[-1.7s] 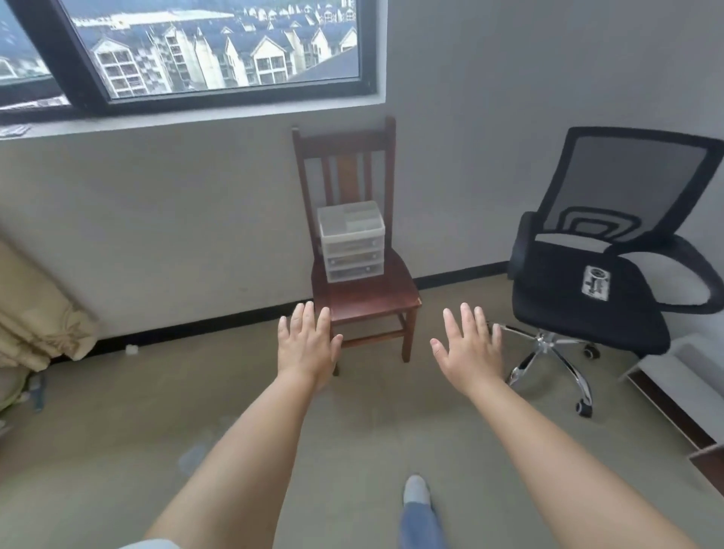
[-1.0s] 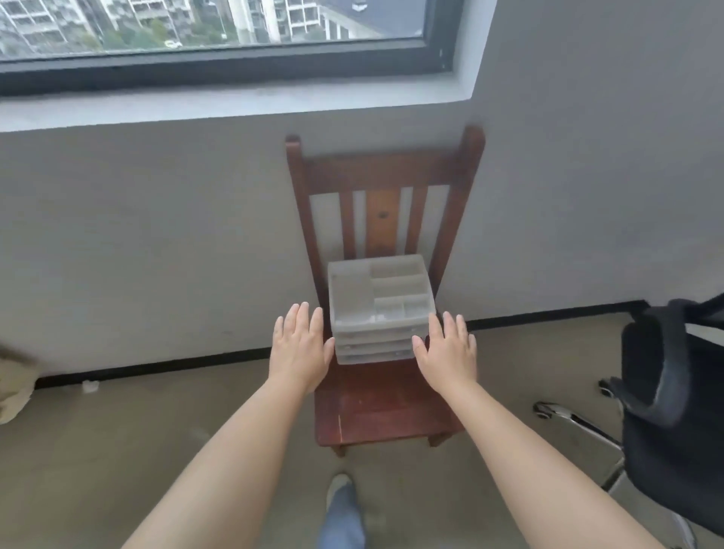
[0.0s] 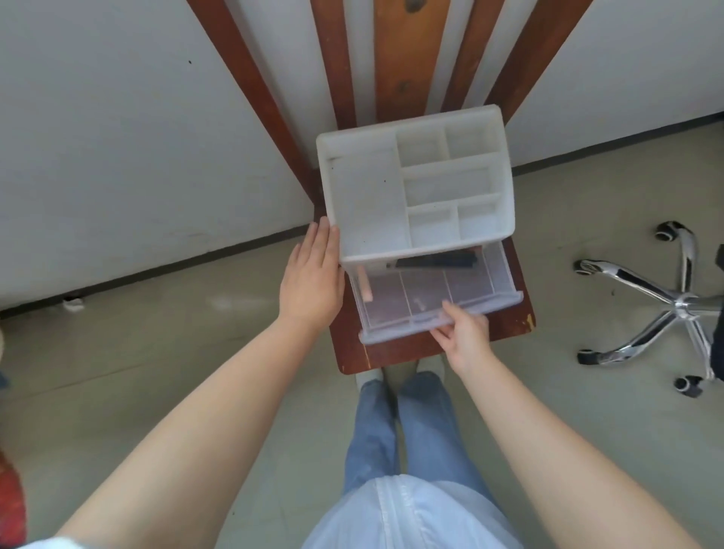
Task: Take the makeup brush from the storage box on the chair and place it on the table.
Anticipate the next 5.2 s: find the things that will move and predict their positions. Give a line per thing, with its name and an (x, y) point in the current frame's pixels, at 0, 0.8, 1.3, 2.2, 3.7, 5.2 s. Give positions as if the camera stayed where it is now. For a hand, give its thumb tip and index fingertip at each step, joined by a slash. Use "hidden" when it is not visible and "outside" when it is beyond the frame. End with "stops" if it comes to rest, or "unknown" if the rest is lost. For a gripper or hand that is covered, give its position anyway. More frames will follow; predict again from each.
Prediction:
white plastic storage box: (415, 190) (422, 193) (431, 193) stops
clear middle drawer: (434, 291) (434, 289) (437, 291) (435, 294) (447, 281) (447, 281)
bunch of makeup pencils: (436, 260) (436, 260) (436, 260) (418, 277) (528, 321) (440, 294)
black pencil and pink tube: (364, 284) (364, 284) (364, 284) (364, 284) (442, 295) (361, 279)
left hand: (339, 261)/(329, 219) (353, 271)/(347, 257) (369, 301)/(330, 275) (368, 308)/(358, 312) (431, 294)/(421, 282) (347, 290)/(331, 294)
right hand: (438, 304)/(447, 304) (442, 312)/(451, 301) (459, 305)/(475, 311) (445, 282)/(434, 265) (475, 318)/(493, 312) (457, 314)/(458, 302)

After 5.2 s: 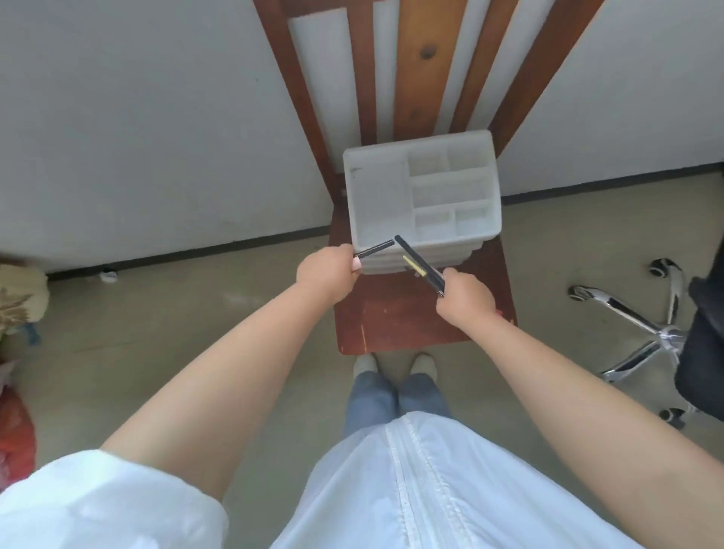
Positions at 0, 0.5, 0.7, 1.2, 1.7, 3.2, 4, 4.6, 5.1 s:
bunch of makeup pencils: (428, 269) outside outside hidden hidden hidden hidden hidden hidden
black pencil and pink tube: (366, 254) (713, 395) outside hidden hidden hidden hidden hidden hidden
left hand: (355, 262)/(342, 264) (680, 369)/(680, 344) outside unknown
right hand: (443, 295)/(445, 286) outside outside unknown

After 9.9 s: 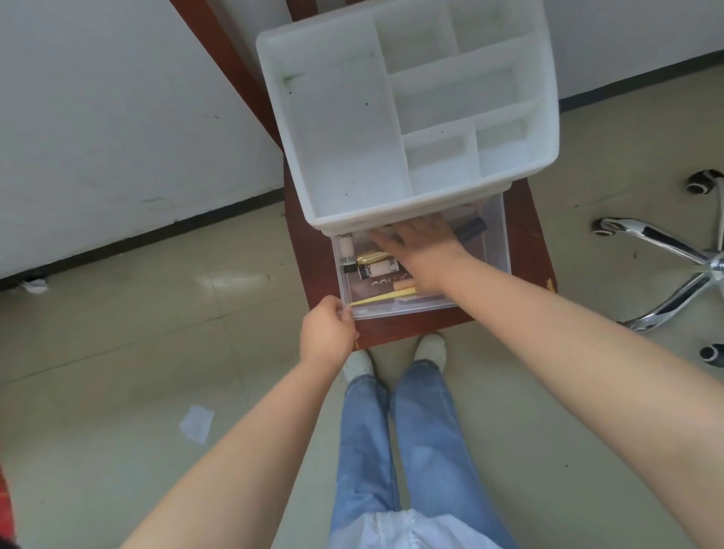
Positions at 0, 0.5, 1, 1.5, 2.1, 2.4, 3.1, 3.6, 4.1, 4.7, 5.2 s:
clear bottom drawer: (421, 269) (427, 261) (419, 256) (419, 256) (419, 256) (419, 256) (421, 255) (426, 256) (431, 253) stops
bunch of gold and pink cosmetic tubes: (379, 264) (389, 278) (429, 239) (503, 304) (500, 311) (505, 312) (477, 330) (476, 328) (473, 324) (475, 322) (459, 324)
yellow makeup brushes with small vial: (382, 297) (382, 297) (382, 297) (458, 256) (488, 269) (479, 286) (497, 289) (504, 286) (548, 256) (522, 249) (497, 246)
dark blue rectangular tube: (468, 231) (468, 231) (468, 231) (468, 231) (468, 231) (468, 231) (468, 231) (468, 231) (473, 215) (451, 241) (433, 263)
left hand: (340, 304)/(347, 315) (341, 303)/(344, 313) (348, 291)/(345, 273) (408, 280)/(408, 251) (417, 274)/(409, 254) (388, 290)/(374, 253) (415, 278)/(418, 269) (425, 295)/(419, 291) (451, 252)/(447, 248) (442, 259)/(435, 229) (418, 277)/(417, 243)
right hand: (413, 267)/(368, 220) (406, 272)/(385, 246) (438, 254)/(430, 235) (471, 308)/(490, 296) (474, 312)/(487, 307) (475, 313)/(489, 309) (489, 335)/(486, 284) (502, 382)/(495, 328) (499, 383)/(491, 329) (490, 328)/(484, 272) (475, 331)/(463, 277)

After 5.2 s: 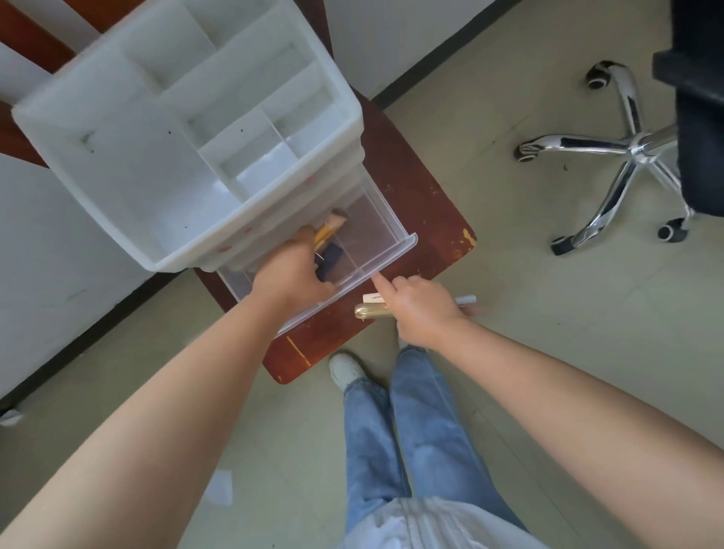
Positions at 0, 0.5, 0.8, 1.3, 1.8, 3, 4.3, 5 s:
clear bottom drawer: (321, 254) (299, 245) (255, 227) (223, 231) hidden hidden hidden hidden
bunch of gold and pink cosmetic tubes: (382, 307) (337, 294) (296, 259) (418, 217) outside hidden hidden outside
yellow makeup brushes with small vial: (325, 232) (205, 285) (164, 311) (281, 182) hidden hidden hidden outside
dark blue rectangular tube: (328, 259) (213, 318) (173, 348) (284, 243) hidden hidden hidden outside
left hand: (326, 277)/(312, 244) (218, 348)/(191, 313) (183, 371)/(149, 349) (275, 286)/(255, 220) unknown
right hand: (401, 306)/(370, 260) (350, 299)/(322, 260) (310, 265)/(258, 215) (454, 244)/(439, 215) unknown

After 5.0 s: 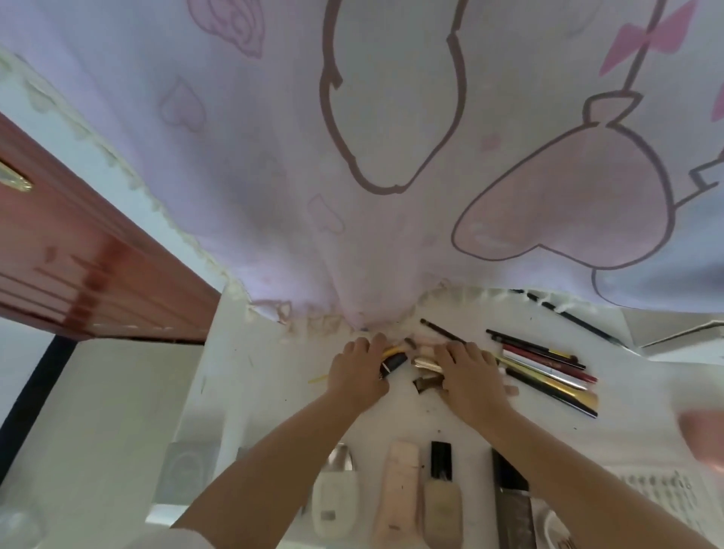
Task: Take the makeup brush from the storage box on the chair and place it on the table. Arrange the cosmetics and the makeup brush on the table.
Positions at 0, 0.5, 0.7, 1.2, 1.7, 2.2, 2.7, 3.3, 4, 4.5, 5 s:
bunch of gold and pink cosmetic tubes: (431, 370) (436, 349) (455, 349) stops
small square silver makeup compact: (185, 472) (185, 472) (185, 472) (185, 472) (180, 470) (46, 480) outside outside (116, 470) (183, 475) (200, 467)
left hand: (382, 376)/(380, 336) (368, 370)/(353, 334) (313, 401)/(302, 368) outside outside/(50, 530) outside/(39, 415) outside outside (67, 510)/(107, 470) (154, 499)/(170, 470) (160, 502)/(168, 471)
right hand: (436, 376)/(431, 342) (425, 378)/(431, 336) (382, 395)/(382, 360) outside/(175, 506) (183, 493)/(184, 465) (39, 504)/(39, 475) outside outside (126, 419)/(147, 425) (192, 426)/(198, 441) (216, 438)/(239, 392)

